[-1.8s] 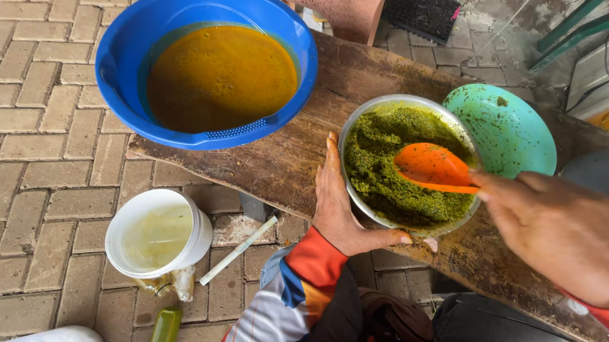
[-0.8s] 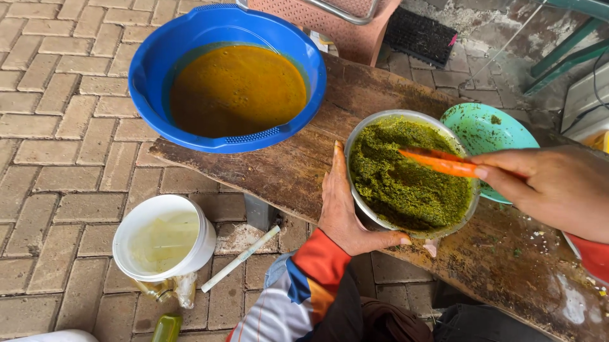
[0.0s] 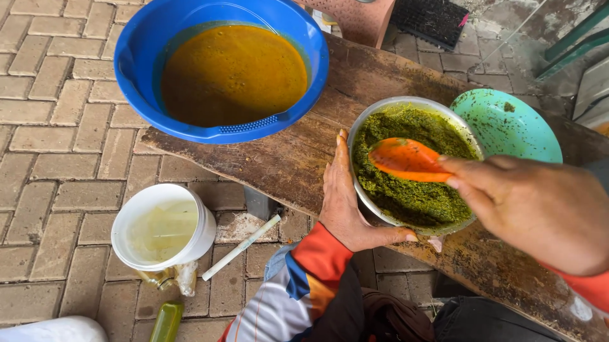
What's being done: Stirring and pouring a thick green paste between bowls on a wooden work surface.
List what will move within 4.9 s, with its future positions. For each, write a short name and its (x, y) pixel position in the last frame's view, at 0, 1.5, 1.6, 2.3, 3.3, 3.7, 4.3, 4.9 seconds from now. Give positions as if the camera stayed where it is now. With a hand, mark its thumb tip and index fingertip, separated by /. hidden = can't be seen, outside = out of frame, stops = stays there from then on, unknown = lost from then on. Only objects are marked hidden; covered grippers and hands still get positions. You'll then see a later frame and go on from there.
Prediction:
orange plastic rice paddle: (415, 161) (399, 156) (416, 140) (398, 136) (409, 145) (407, 180) (429, 174) (454, 150)
right hand: (461, 193)/(448, 168) (429, 177)/(423, 158) (451, 157)/(440, 145) (435, 145)/(436, 148) (454, 173)/(439, 142) (474, 223)/(440, 180) (473, 205)/(459, 170) (484, 174)/(478, 155)

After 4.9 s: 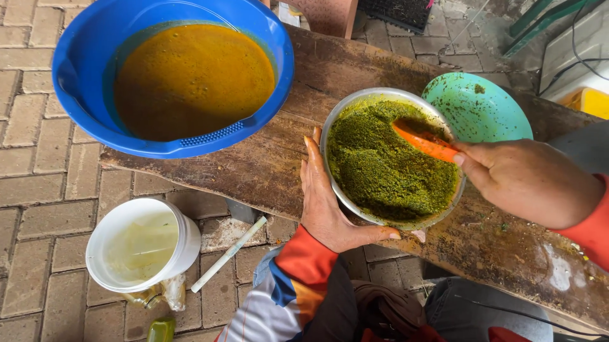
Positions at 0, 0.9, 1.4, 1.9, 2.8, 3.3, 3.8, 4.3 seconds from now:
orange plastic rice paddle: (428, 142) (412, 150) (435, 121) (399, 136) (389, 134) (380, 135) (413, 158) (400, 165)
left hand: (394, 235)/(302, 139) (394, 233)/(302, 140) (392, 233)/(301, 140) (392, 235)/(300, 140) (397, 235)/(304, 141) (397, 237)/(303, 139) (394, 239)/(289, 146) (393, 234)/(293, 140)
right hand: (459, 165)/(453, 144) (442, 176)/(444, 171) (464, 138)/(458, 125) (426, 154)/(422, 142) (416, 148)/(410, 140) (411, 149)/(403, 137) (449, 183)/(440, 163) (435, 188)/(421, 168)

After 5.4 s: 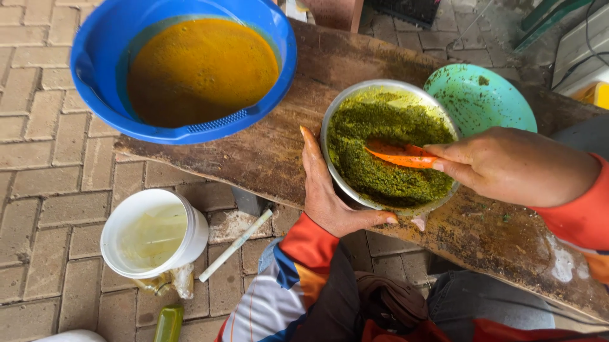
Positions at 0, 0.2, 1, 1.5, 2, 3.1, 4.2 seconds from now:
orange plastic rice paddle: (405, 155) (429, 139) (401, 136) (409, 135) (428, 139) (438, 150) (413, 164)
left hand: (394, 221)/(298, 129) (395, 222)/(299, 130) (395, 219)/(299, 128) (395, 220)/(302, 132) (349, 203)/(312, 131) (318, 163)/(315, 140) (381, 205)/(316, 129)
right hand: (434, 174)/(420, 153) (477, 156)/(455, 137) (426, 156)/(417, 142) (446, 156)/(435, 130) (480, 157)/(471, 132) (497, 175)/(480, 143) (466, 175)/(447, 146)

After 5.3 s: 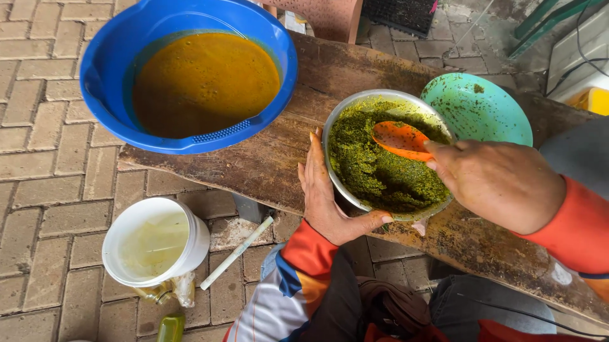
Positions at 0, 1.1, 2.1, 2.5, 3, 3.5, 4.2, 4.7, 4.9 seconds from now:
orange plastic rice paddle: (405, 142) (395, 139) (374, 158) (379, 157) (427, 149) (418, 150) (415, 137) (406, 129) (403, 118)
right hand: (438, 167)/(437, 145) (424, 160)/(420, 159) (399, 189)/(389, 170) (411, 182)/(400, 176) (447, 174)/(451, 178) (436, 177)/(434, 175) (432, 157)/(433, 156) (426, 145)/(433, 150) (425, 129)/(431, 135)

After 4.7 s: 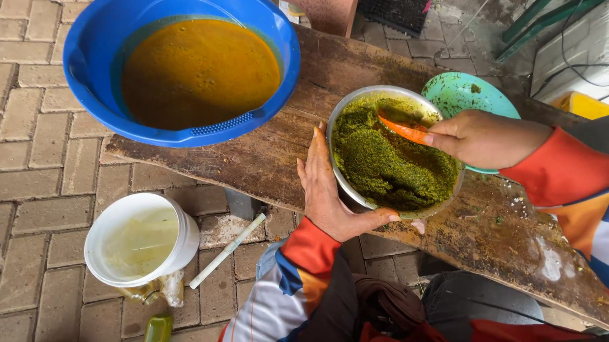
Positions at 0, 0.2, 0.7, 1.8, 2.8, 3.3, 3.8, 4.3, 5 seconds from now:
orange plastic rice paddle: (405, 128) (404, 116) (380, 127) (376, 175) (419, 159) (365, 152) (409, 142) (436, 150) (461, 129)
left hand: (394, 217)/(316, 132) (393, 217)/(316, 134) (393, 218)/(316, 133) (396, 218)/(322, 129) (398, 220)/(322, 129) (397, 220)/(327, 130) (399, 215)/(327, 127) (400, 216)/(324, 126) (398, 217)/(321, 127)
right hand: (425, 144)/(432, 149) (426, 128)/(431, 134) (404, 142)/(398, 138) (400, 189)/(404, 196) (455, 189)/(448, 198) (385, 170)/(381, 180) (459, 154)/(466, 175) (478, 177)/(459, 189) (508, 160)/(488, 152)

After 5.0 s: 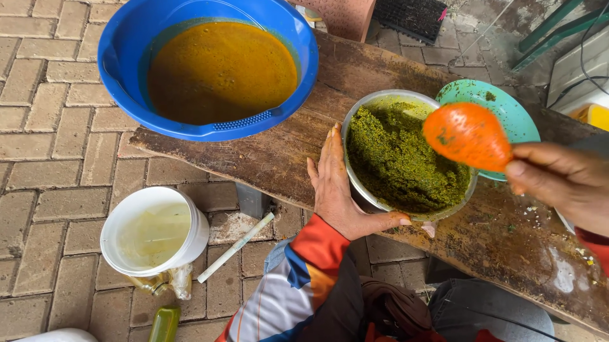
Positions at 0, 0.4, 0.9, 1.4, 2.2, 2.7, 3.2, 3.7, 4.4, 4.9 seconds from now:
orange plastic rice paddle: (472, 139) (429, 174) (411, 176) (426, 169) (413, 96) (381, 141) (461, 140) (428, 114) (464, 132) (481, 178)
right hand: (518, 171)/(498, 163) (476, 208)/(457, 177) (435, 202)/(438, 199) (461, 197)/(457, 194) (443, 100)/(437, 75) (425, 142)/(392, 122) (512, 163)/(490, 127) (453, 127)/(447, 107) (493, 158)/(488, 125) (525, 193)/(513, 161)

